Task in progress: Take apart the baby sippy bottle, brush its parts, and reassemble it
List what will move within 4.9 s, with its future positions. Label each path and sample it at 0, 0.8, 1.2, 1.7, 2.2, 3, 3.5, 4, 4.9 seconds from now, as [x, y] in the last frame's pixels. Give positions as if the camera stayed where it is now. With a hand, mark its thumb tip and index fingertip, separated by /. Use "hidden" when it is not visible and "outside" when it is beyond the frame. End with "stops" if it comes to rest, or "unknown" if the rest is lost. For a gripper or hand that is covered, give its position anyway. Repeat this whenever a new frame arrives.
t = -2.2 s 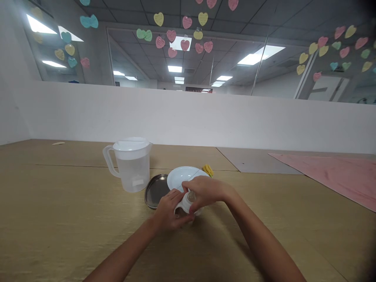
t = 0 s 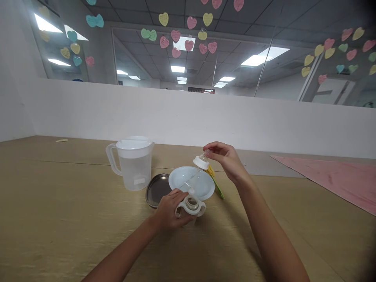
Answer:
white screw collar: [201, 163] [205, 167] [201, 180] [188, 181] [195, 172] [189, 184] [194, 172] [192, 173] [173, 188]
silicone nipple with straw: [203, 157] [205, 162] [201, 175] [192, 177] [198, 169] [190, 178] [197, 169] [194, 169] [174, 183]
left hand: [193, 218]/[193, 199] [193, 219]/[193, 197] [194, 220]/[191, 192] [183, 199]/[188, 193] [184, 199]/[188, 196] [184, 198]/[188, 192] [183, 198]/[189, 195] [180, 194]/[186, 191] [177, 190]/[175, 178]
right hand: [205, 153]/[205, 150] [207, 159]/[203, 156] [199, 171]/[199, 173] [189, 171]/[194, 177] [197, 165]/[196, 167] [188, 174]/[185, 175] [197, 165]/[196, 167] [193, 166]/[194, 168] [172, 182]/[174, 184]

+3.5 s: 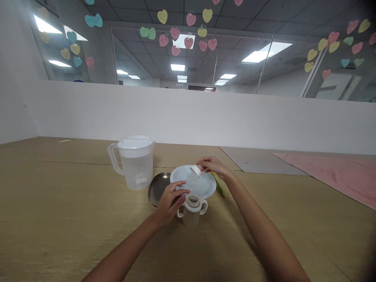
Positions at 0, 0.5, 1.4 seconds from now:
white screw collar: [196, 171] [193, 172] [174, 186]
silicone nipple with straw: [199, 168] [195, 168] [175, 182]
left hand: [185, 196]/[191, 194] [182, 193]/[188, 190] [178, 189]/[176, 177]
right hand: [198, 164]/[198, 166] [194, 164]/[195, 167] [174, 181]/[175, 182]

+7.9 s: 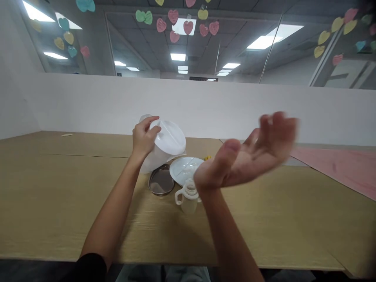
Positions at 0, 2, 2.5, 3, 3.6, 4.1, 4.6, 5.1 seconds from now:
silicone nipple with straw: hidden hidden hidden hidden [189, 166] [178, 164] [177, 167] [176, 167]
translucent lidded pitcher: [163, 146] [136, 158] stops
yellow sponge brush with green handle: [207, 159] [207, 159] [227, 167] [234, 165] [237, 166] hidden hidden hidden
left hand: [157, 127]/[159, 119] [122, 130]/[125, 133] unknown
right hand: [220, 139]/[247, 117] [216, 176]/[215, 176] [223, 175]/[220, 171] [225, 175]/[222, 170] [223, 173]/[220, 170] [213, 172]/[210, 174] [209, 175]/[209, 178] [209, 174]/[210, 178]

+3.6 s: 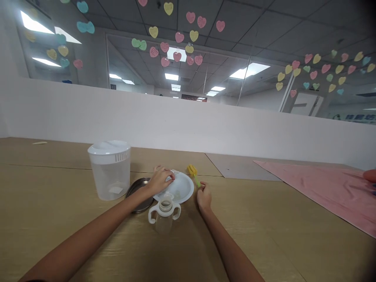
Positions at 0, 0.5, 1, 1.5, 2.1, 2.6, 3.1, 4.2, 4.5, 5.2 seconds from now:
clear dome cap: [163, 189] [163, 189] [163, 189] [163, 189] [163, 189] [163, 189] [163, 189] [163, 189] [161, 188] [140, 181]
silicone nipple with straw: [168, 179] [156, 176] [155, 180] [153, 180] [138, 176] [142, 182] [143, 187] [139, 185] [139, 185] hidden
yellow sponge brush with green handle: [196, 179] [159, 173] [146, 181] [145, 186] [139, 193] [156, 180] [156, 180] [152, 183] [151, 182] hidden
left hand: [172, 179]/[173, 180] [157, 183]/[156, 184] [155, 187]/[155, 183] [152, 186]/[154, 183] [140, 179]/[143, 179] [143, 183]/[145, 182] [142, 192]/[145, 190] [158, 190]/[164, 186] [160, 189]/[165, 186] [147, 180]/[140, 168]
right hand: [203, 187]/[200, 183] [190, 185]/[188, 188] [186, 189]/[187, 192] [186, 187]/[188, 192] [187, 186]/[190, 194] [195, 181]/[194, 189] [193, 182]/[192, 190] [189, 184]/[189, 190] [189, 185]/[189, 189] [186, 189]/[185, 193]

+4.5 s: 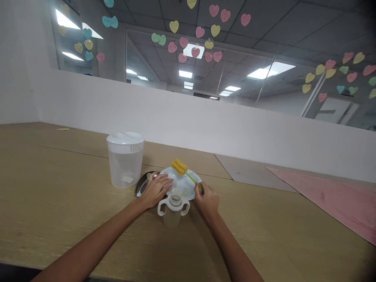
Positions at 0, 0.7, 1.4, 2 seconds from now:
clear dome cap: [172, 183] [153, 173] [166, 182] [151, 173]
yellow sponge brush with green handle: [187, 173] [181, 178] [178, 185] [186, 174]
left hand: [170, 184]/[174, 182] [159, 174]/[152, 161] [163, 188]/[171, 184] [156, 173]/[152, 166]
right hand: [199, 183]/[198, 188] [196, 188]/[195, 191] [193, 192]/[193, 193] [201, 186]/[199, 189]

